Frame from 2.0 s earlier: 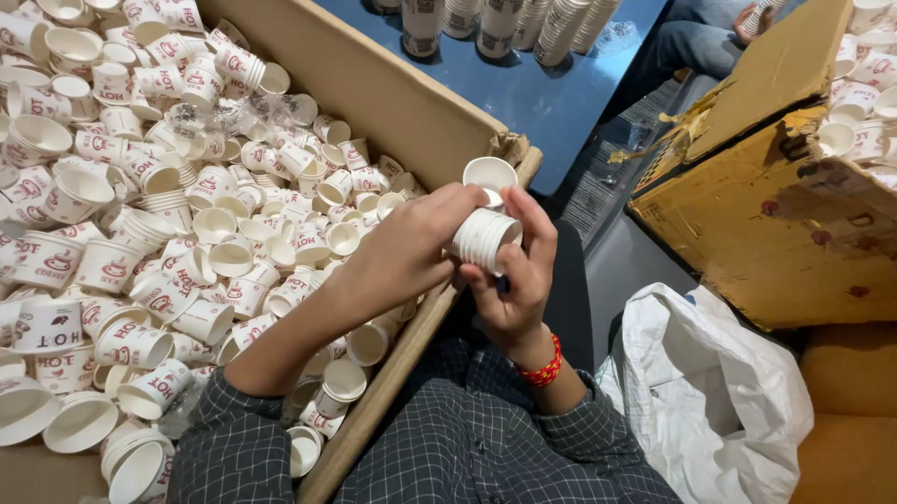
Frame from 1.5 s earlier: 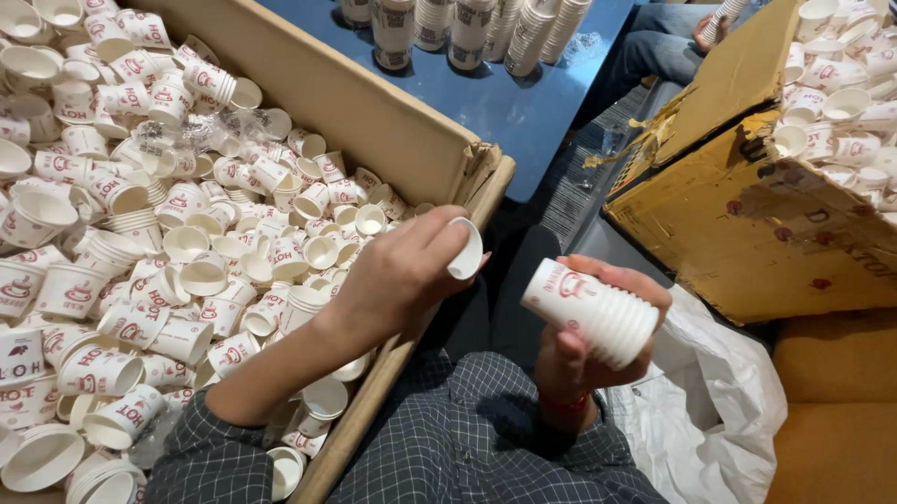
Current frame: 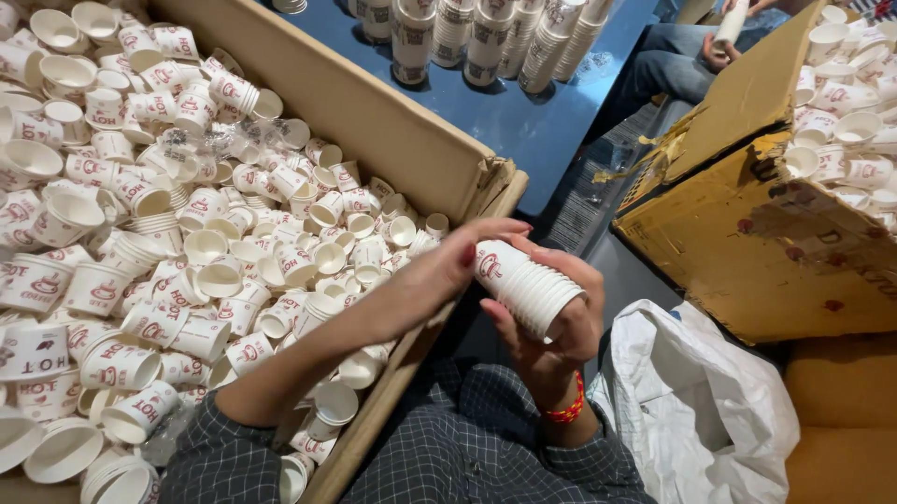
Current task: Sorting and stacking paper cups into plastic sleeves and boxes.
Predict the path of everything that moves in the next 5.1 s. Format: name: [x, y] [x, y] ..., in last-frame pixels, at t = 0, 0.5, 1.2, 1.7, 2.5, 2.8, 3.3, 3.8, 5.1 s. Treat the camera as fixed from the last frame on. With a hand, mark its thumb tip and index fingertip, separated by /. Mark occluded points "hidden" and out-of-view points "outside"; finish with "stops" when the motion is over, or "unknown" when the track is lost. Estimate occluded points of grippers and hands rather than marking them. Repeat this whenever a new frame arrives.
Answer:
tall stack of paper cups: [527, 287] [502, 275] [548, 265] [597, 251] [578, 250] [573, 256] [527, 285] [585, 287] [532, 272]
white paper cup with red print: [436, 225] [436, 225] [436, 225] [436, 225] [438, 239] [433, 185] [505, 224] [486, 257] hidden
white paper cup with red print: [428, 265] [428, 265] [428, 265] [428, 265] [427, 269] [429, 232] [472, 277] [524, 265] hidden
white paper cup with red print: hidden hidden [478, 263] [551, 243] [533, 242] [531, 248] hidden hidden hidden
left hand: [474, 251]/[512, 229] [368, 280]/[384, 258] [446, 266]/[480, 226] [410, 241]/[413, 201] [430, 286]/[437, 250] [436, 258]/[425, 211] [493, 317]/[492, 240] [490, 270]/[485, 229] [393, 274]/[396, 253]
right hand: [484, 302]/[533, 274] [462, 291]/[489, 265] [527, 287]/[538, 238] [584, 264]/[618, 230] [561, 263]/[596, 228] [555, 269]/[586, 231] [485, 312]/[567, 267] [551, 304]/[637, 286] [477, 286]/[564, 265]

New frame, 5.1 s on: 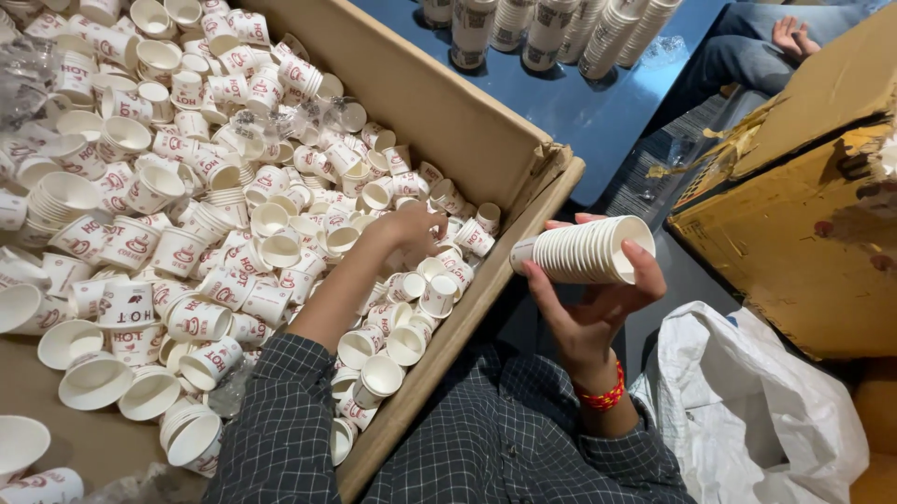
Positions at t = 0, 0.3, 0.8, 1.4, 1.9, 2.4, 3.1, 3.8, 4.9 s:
tall stack of paper cups: [586, 251] [626, 243] [638, 251] [613, 318] [661, 264] [635, 249] [577, 258] [632, 288] [655, 123]
white paper cup with red print: hidden hidden [455, 203] [514, 260] [520, 259] hidden hidden hidden hidden
left hand: [435, 254]/[439, 235] [437, 248]/[437, 237] [454, 198]/[448, 189] [505, 254]/[529, 232] [523, 259]/[559, 243] [537, 230]/[549, 200] [456, 253]/[456, 221] [512, 198]/[524, 203] [563, 277]/[570, 202]
right hand: [525, 264]/[622, 243] [526, 266]/[625, 242] [526, 266]/[626, 247] [568, 336]/[592, 279] [562, 280]/[686, 260] [522, 269]/[663, 239] [492, 266]/[605, 261] [540, 265]/[688, 307] [679, 130]/[620, 119]

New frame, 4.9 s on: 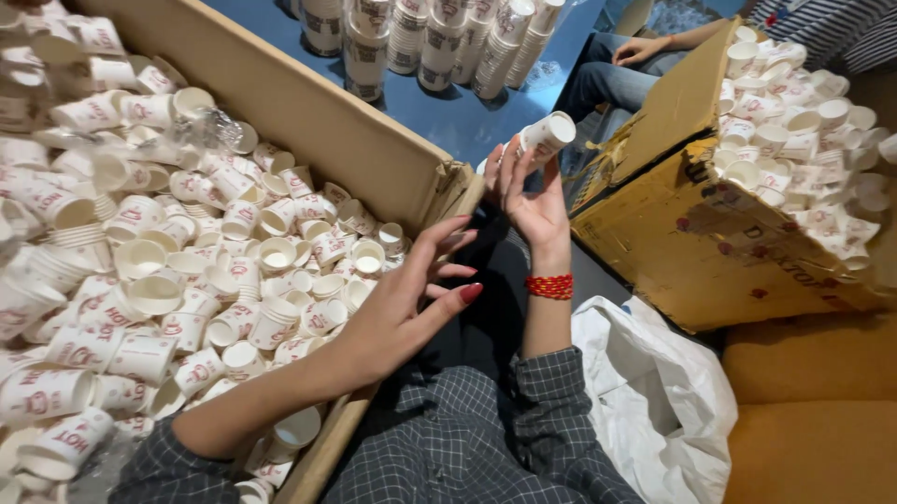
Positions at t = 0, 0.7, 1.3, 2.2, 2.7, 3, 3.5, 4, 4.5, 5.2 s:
tall stack of paper cups: [530, 146] [523, 108] [535, 81] [557, 127] stops
clear plastic sleeve: hidden hidden hidden hidden hidden hidden hidden [622, 299] [571, 223] [543, 212]
left hand: [466, 292]/[465, 220] [475, 291]/[474, 216] [481, 319]/[488, 250] [490, 325]/[500, 282] [473, 327]/[483, 296] [477, 333]/[486, 303] [484, 335]/[492, 305] [549, 307]/[582, 250] [578, 230]/[577, 191] [540, 152]/[557, 153]
right hand: [557, 149]/[507, 140] [515, 104]/[577, 87] [515, 93]/[533, 79] [527, 219]/[561, 198] [628, 394]/[650, 399] [613, 399]/[638, 409] [633, 373]/[640, 373] [660, 298]/[641, 297] [642, 230]/[632, 208] [613, 239]/[581, 189]

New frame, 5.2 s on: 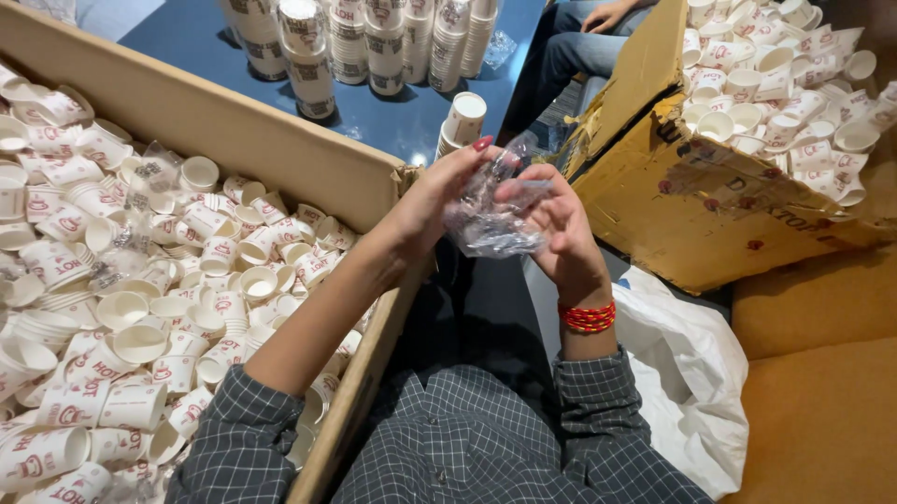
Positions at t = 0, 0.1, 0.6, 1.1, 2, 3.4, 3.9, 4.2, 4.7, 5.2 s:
tall stack of paper cups: [461, 123] [461, 123] [461, 123] [461, 123] [461, 123] [461, 123] [461, 123] [461, 123] [490, 140] [541, 151]
clear plastic sleeve: [496, 210] [489, 204] [468, 184] [478, 302] [483, 268] [538, 246] [511, 69] [481, 107] [488, 151] [471, 244]
left hand: [483, 151]/[505, 148] [467, 145]/[481, 150] [447, 109]/[460, 104] [462, 143]/[473, 126] [501, 255]/[520, 211] [480, 182]/[489, 176] [447, 95]/[446, 93] [433, 129]/[435, 129] [434, 150]/[433, 144] [502, 157]/[497, 148]
right hand: [556, 230]/[525, 182] [527, 229]/[514, 180] [540, 133]/[495, 155] [505, 189]/[474, 190] [493, 275]/[490, 278] [533, 158]/[536, 164] [498, 103]/[498, 110] [490, 136]/[489, 135] [471, 173]/[477, 160] [532, 185]/[511, 183]

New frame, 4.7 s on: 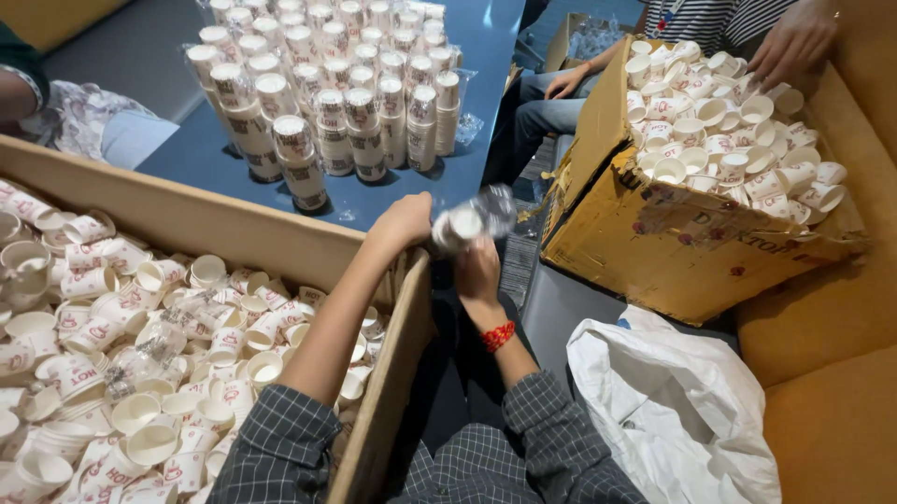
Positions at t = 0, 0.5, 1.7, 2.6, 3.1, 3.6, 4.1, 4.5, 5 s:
tall stack of paper cups: [457, 230] [463, 295] [507, 295] [443, 312] [440, 289] [488, 230] [410, 160] [383, 161] [383, 161]
clear plastic sleeve: [474, 220] [463, 315] [517, 295] [446, 313] [444, 292] [493, 226] [411, 157] [383, 161] [383, 161]
left hand: [425, 223]/[424, 217] [483, 229]/[477, 221] [476, 220]/[474, 229] [491, 277]/[474, 227] [443, 210]/[442, 221] [458, 220]/[460, 215] [508, 315]/[497, 311] [496, 342]/[488, 322] [487, 313]/[495, 314]
right hand: [461, 241]/[464, 229] [514, 251]/[496, 250] [522, 267]/[489, 264] [495, 257]/[486, 250] [423, 300]/[432, 254] [460, 251]/[474, 229] [398, 192]/[426, 161] [467, 186]/[489, 140] [620, 442]/[621, 426]

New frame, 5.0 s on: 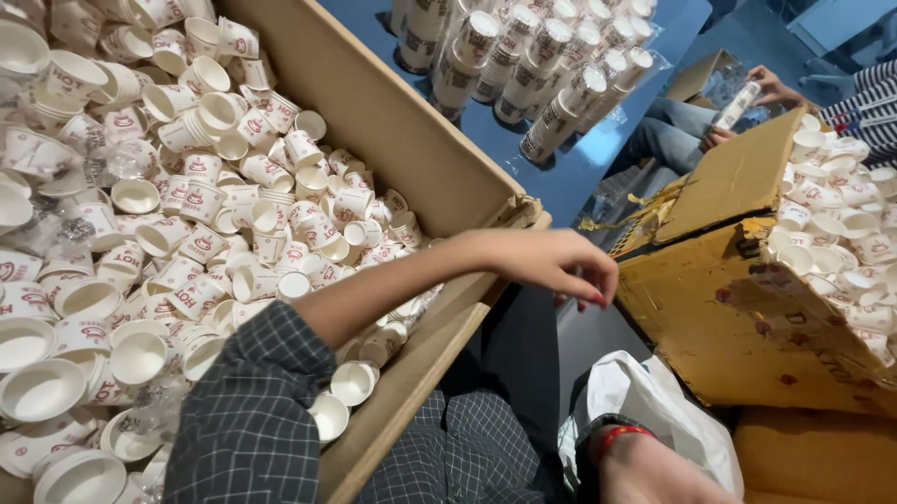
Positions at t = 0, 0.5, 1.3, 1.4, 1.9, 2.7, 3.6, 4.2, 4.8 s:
short stack of paper cups: hidden [349, 228] [442, 190] [435, 194] [472, 247] [493, 287] [502, 267] [487, 259] [496, 265]
white paper cup with red print: hidden hidden [420, 261] [433, 273] [524, 255] [568, 301] hidden hidden hidden
left hand: [597, 302]/[597, 305] [346, 258]/[336, 219] [443, 196]/[450, 177] [441, 195]/[445, 181] [485, 269]/[492, 232] [485, 289]/[525, 292] [491, 267]/[515, 220] [384, 266]/[387, 245] [454, 214]/[476, 197]
right hand: [655, 466]/[663, 454] [405, 381]/[405, 352] [395, 304]/[429, 231] [401, 287]/[424, 229] [503, 260]/[536, 235] [551, 318]/[602, 294] [473, 292]/[517, 229] [464, 285]/[499, 230] [468, 289]/[513, 235]

